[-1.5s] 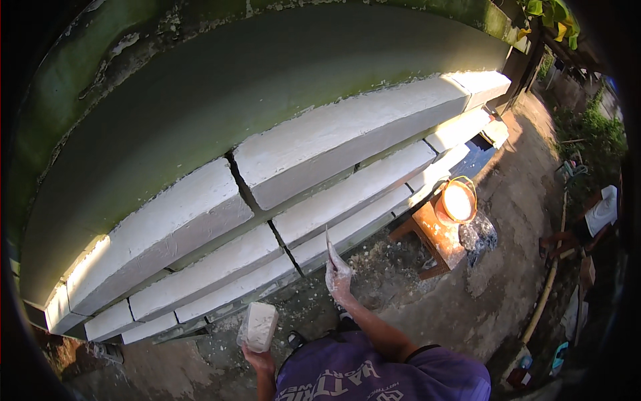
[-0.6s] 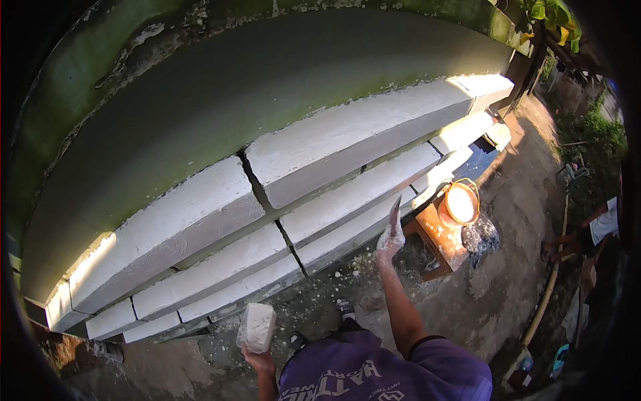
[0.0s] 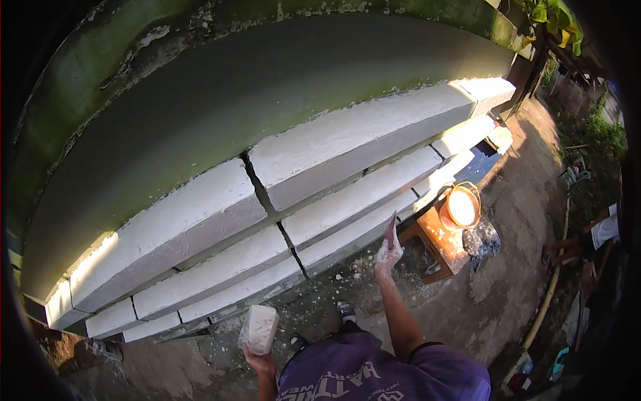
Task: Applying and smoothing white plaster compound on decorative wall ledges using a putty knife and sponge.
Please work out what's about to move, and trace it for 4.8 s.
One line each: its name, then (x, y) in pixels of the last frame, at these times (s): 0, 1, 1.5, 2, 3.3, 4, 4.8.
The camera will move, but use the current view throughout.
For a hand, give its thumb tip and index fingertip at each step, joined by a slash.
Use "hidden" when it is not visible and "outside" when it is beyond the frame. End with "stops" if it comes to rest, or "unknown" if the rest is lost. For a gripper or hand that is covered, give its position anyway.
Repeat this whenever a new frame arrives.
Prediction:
red putty knife: (392, 229) (396, 203) (396, 218) (318, 259) (355, 230) (343, 238) (303, 269)
right hand: (386, 241)/(393, 225) (384, 212)/(395, 197) (390, 230)/(399, 216) (319, 272)/(320, 255) (346, 242)/(353, 230) (336, 247)/(344, 233) (304, 279)/(303, 264)

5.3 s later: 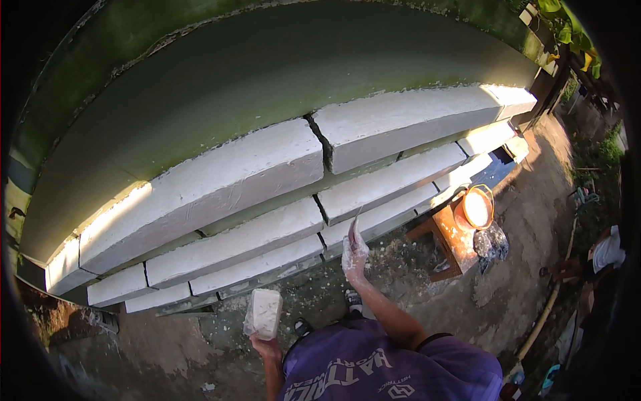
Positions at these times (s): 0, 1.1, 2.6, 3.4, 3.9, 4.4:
clear plastic tub of white plaster: (263, 314) (298, 307) (298, 301) (295, 305) stops
red putty knife: (354, 231) (282, 302) (327, 264) (388, 223) (374, 233) (340, 236)
left hand: (252, 332)/(254, 318) (265, 312)/(270, 304) (270, 310)/(279, 301) (268, 315)/(276, 306) (270, 317)/(279, 307) unknown
right hand: (346, 239)/(354, 224) (288, 299)/(277, 288) (335, 254)/(332, 251) (390, 232)/(391, 228) (374, 243)/(373, 244) (345, 250)/(350, 238)

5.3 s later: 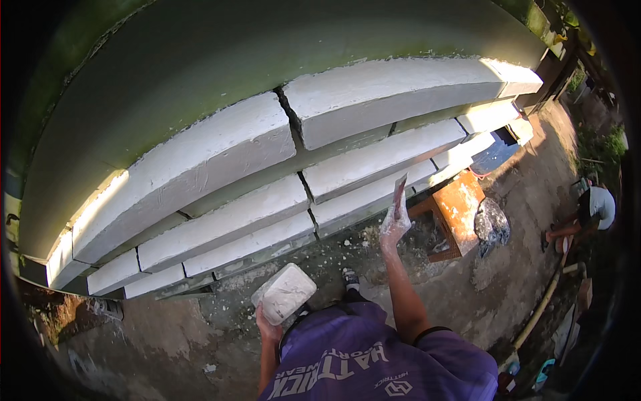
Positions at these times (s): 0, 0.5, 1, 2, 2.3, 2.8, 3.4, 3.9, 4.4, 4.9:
red putty knife: (400, 192) (322, 223) (394, 184) (402, 190) (378, 195) (386, 203) (343, 205) (368, 190) (390, 185) (351, 203)
right hand: (393, 206)/(402, 193) (333, 236)/(334, 220) (389, 191)/(395, 186) (393, 197)/(398, 194) (376, 207)/(381, 200) (383, 215)/(390, 206) (344, 222)/(350, 209) (359, 204)/(367, 191) (387, 200)/(395, 188) (351, 219)/(353, 207)

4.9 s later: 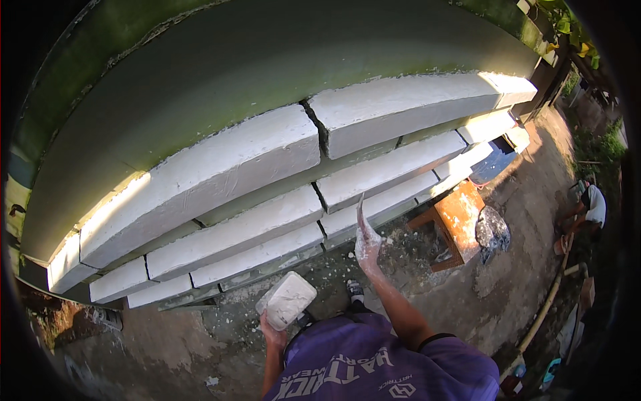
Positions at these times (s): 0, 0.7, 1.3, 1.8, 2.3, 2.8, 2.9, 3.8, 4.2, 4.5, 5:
clear plastic tub of white plaster: (286, 300) (289, 298) (288, 296) (287, 295) (291, 292) (307, 287) (310, 284) (314, 280) (302, 283) stops
red putty knife: (361, 213) (351, 216) (366, 207) (406, 196) (372, 225) (366, 211) (345, 233) (389, 215) (369, 208) (407, 200) (357, 226)
left hand: (262, 312)/(271, 302) (263, 309)/(274, 300) (262, 306)/(272, 296) (262, 306)/(272, 297) (267, 301)/(277, 292) (281, 294)/(291, 286) (285, 292)/(294, 284) (289, 287)/(298, 280) (277, 292)/(286, 283) (273, 293)/(283, 284) unknown
right hand: (361, 228)/(363, 216) (350, 234)/(352, 220) (362, 224)/(367, 210) (397, 213)/(407, 200) (375, 237)/(379, 224) (363, 225)/(368, 210) (356, 240)/(355, 227) (385, 226)/(389, 214) (370, 223)/(374, 212) (400, 212)/(408, 200) (366, 232)/(369, 218)

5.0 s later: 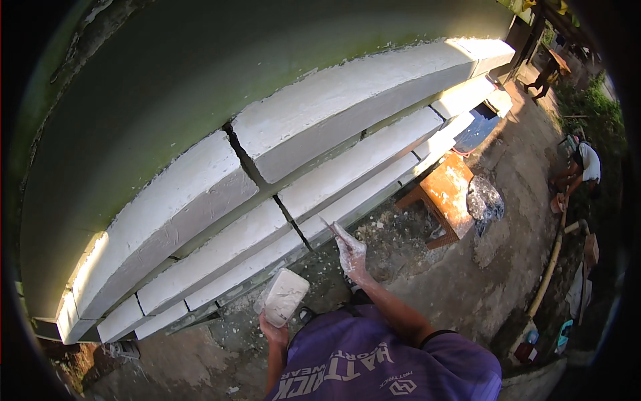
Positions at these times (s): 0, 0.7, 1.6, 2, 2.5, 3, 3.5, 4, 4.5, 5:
clear plastic tub of white plaster: (287, 294) (288, 296) (300, 287) (306, 283) (309, 295) (308, 300) (311, 296) (307, 300) stops
red putty knife: (333, 230) (386, 179) (337, 214) (376, 189) (370, 175) (394, 151) (315, 230) (360, 169) (423, 150) (354, 190)
right hand: (343, 234)/(345, 219) (383, 192)/(388, 176) (339, 229)/(340, 209) (381, 205)/(382, 190) (381, 188)/(371, 171) (401, 164)/(394, 149) (332, 239)/(314, 226) (361, 186)/(353, 168) (417, 163)/(421, 151) (363, 202)/(363, 189)

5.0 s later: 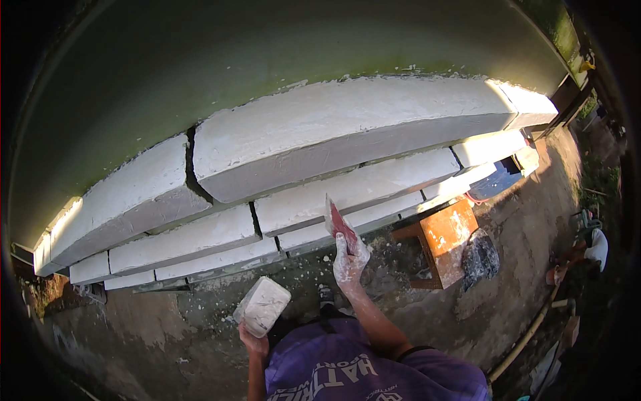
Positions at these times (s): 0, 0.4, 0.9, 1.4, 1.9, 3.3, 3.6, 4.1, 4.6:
clear plastic tub of white plaster: (262, 306) (261, 307) (264, 307) (265, 305) (266, 303) (257, 301) (240, 299) (229, 303) (245, 314)
red putty knife: (337, 220) (406, 205) (400, 205) (365, 221) (371, 219) (353, 215) (294, 242) (322, 231) (302, 232)
left hand: (239, 322)/(248, 311) (238, 322)/(247, 311) (241, 319)/(250, 309) (253, 318)/(253, 309) (244, 316)/(252, 307) (233, 306)/(245, 298) (216, 304)/(229, 297) (206, 306)/(219, 300) (225, 325)/(235, 314)
right hand: (342, 235)/(346, 221) (409, 212)/(419, 207) (400, 211)/(409, 203) (369, 228)/(372, 225) (364, 223)/(374, 213) (350, 226)/(363, 211) (298, 263)/(306, 245) (314, 247)/(326, 232) (307, 252)/(294, 241)

